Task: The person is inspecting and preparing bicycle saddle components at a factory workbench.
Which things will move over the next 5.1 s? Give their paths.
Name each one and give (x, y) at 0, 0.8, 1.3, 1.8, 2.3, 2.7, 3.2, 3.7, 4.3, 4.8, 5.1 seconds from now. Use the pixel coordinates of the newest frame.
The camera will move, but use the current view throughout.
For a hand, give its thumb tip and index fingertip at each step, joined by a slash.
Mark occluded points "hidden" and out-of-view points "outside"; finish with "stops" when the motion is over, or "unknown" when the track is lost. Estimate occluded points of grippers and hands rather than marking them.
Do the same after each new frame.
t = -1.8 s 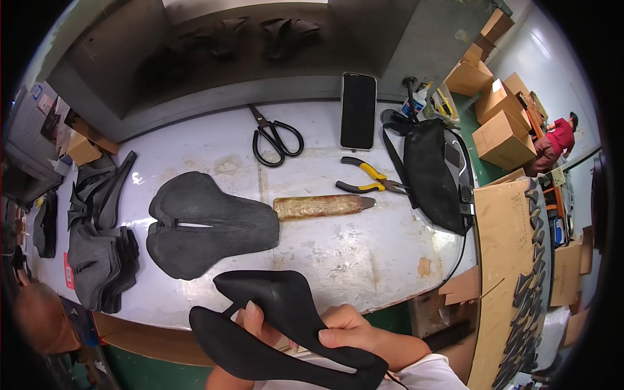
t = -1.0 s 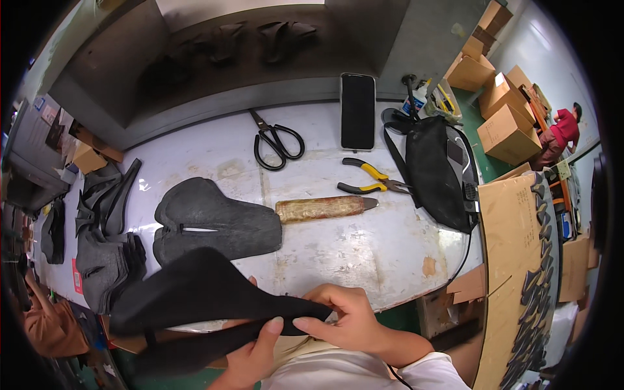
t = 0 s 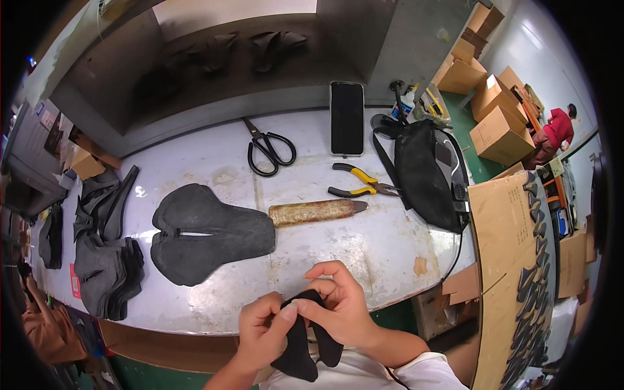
black saddle cover: (304, 331) (308, 334) (319, 336) (344, 281) (367, 244) (293, 51) (272, 31) stops
black saddle cover: (277, 49) (277, 49) (277, 49) (277, 49) (256, 73) (190, 296) (287, 326) (297, 342) (302, 347) (302, 349) (294, 346)
left hand: (290, 311)/(291, 321) (292, 302)/(294, 303) (303, 306)/(305, 305) (268, 107)/(261, 95) (242, 118)/(242, 101) (170, 297)/(150, 285) (305, 347)/(301, 336) (296, 337)/(295, 328) (275, 326)/(275, 313) (275, 321)/(275, 311) (268, 318)/(264, 307)
right hand: (301, 306)/(308, 279) (307, 302)/(315, 306) (315, 300)/(313, 309) (399, 253)/(398, 253) (451, 233)/(448, 224) (324, 119)/(333, 97) (292, 340)/(302, 327) (285, 307)/(292, 320) (287, 310)/(292, 318) (290, 330)/(302, 336) (293, 348)/(302, 349)

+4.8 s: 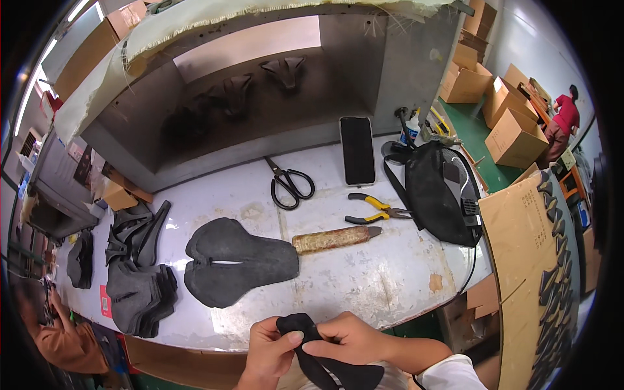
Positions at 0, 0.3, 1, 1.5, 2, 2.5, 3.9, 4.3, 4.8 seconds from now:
black saddle cover: (322, 359) (315, 355) (295, 348) (320, 347) (315, 356) (322, 352) (301, 307) (265, 314) (281, 330)
left hand: (298, 334)/(299, 326) (292, 331)/(289, 322) (261, 323)/(261, 316) (304, 331)/(303, 329) (309, 324)/(310, 337) (312, 332)/(320, 346) (320, 350)/(335, 342) (316, 351)/(317, 341) (281, 340)/(296, 327)
right hand: (311, 342)/(323, 348) (314, 358)/(323, 361) (330, 371)/(346, 367) (316, 343)/(318, 331) (329, 341)/(320, 337) (334, 323)/(323, 320) (325, 324)/(313, 297) (331, 313)/(330, 287) (322, 332)/(321, 308)

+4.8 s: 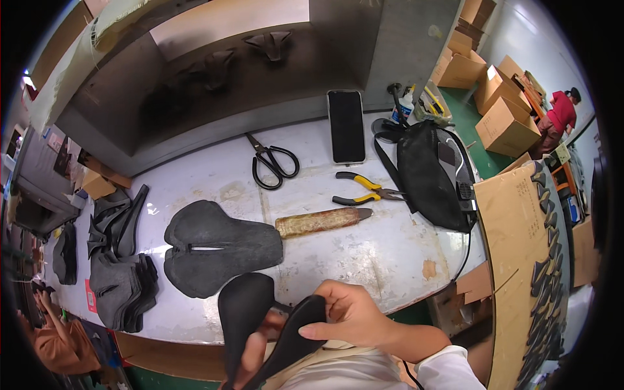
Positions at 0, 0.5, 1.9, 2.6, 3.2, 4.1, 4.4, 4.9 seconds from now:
black saddle cover: (263, 327) (261, 351) (283, 331) (311, 322) (334, 308) (328, 333) stops
left hand: (264, 335)/(279, 320) (299, 353)/(295, 338) (274, 312)/(286, 311) (260, 324)/(257, 322) (300, 327)/(288, 321) (291, 324)/(294, 328) (286, 337)/(292, 344) (283, 329)/(287, 340)
right hand: (308, 327)/(305, 300) (304, 325)/(318, 342) (315, 322)/(311, 332) (339, 308)/(342, 306) (309, 336)/(306, 300) (318, 341)/(306, 305) (315, 349)/(301, 306) (311, 343)/(302, 298)

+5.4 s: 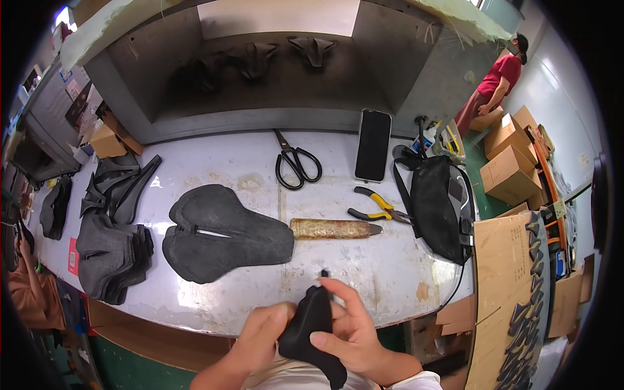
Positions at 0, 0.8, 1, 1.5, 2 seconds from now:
black saddle cover: (312, 331) (316, 311) (319, 300) (319, 303) (168, 350)
left hand: (287, 312)/(292, 327) (297, 304)/(307, 314) (324, 321)/(325, 306) (322, 345)/(310, 343) (186, 358)/(185, 359)
right hand: (316, 336)/(321, 283) (331, 306)/(345, 263) (338, 292)/(347, 255) (328, 295)/(337, 254) (280, 207)/(273, 188)

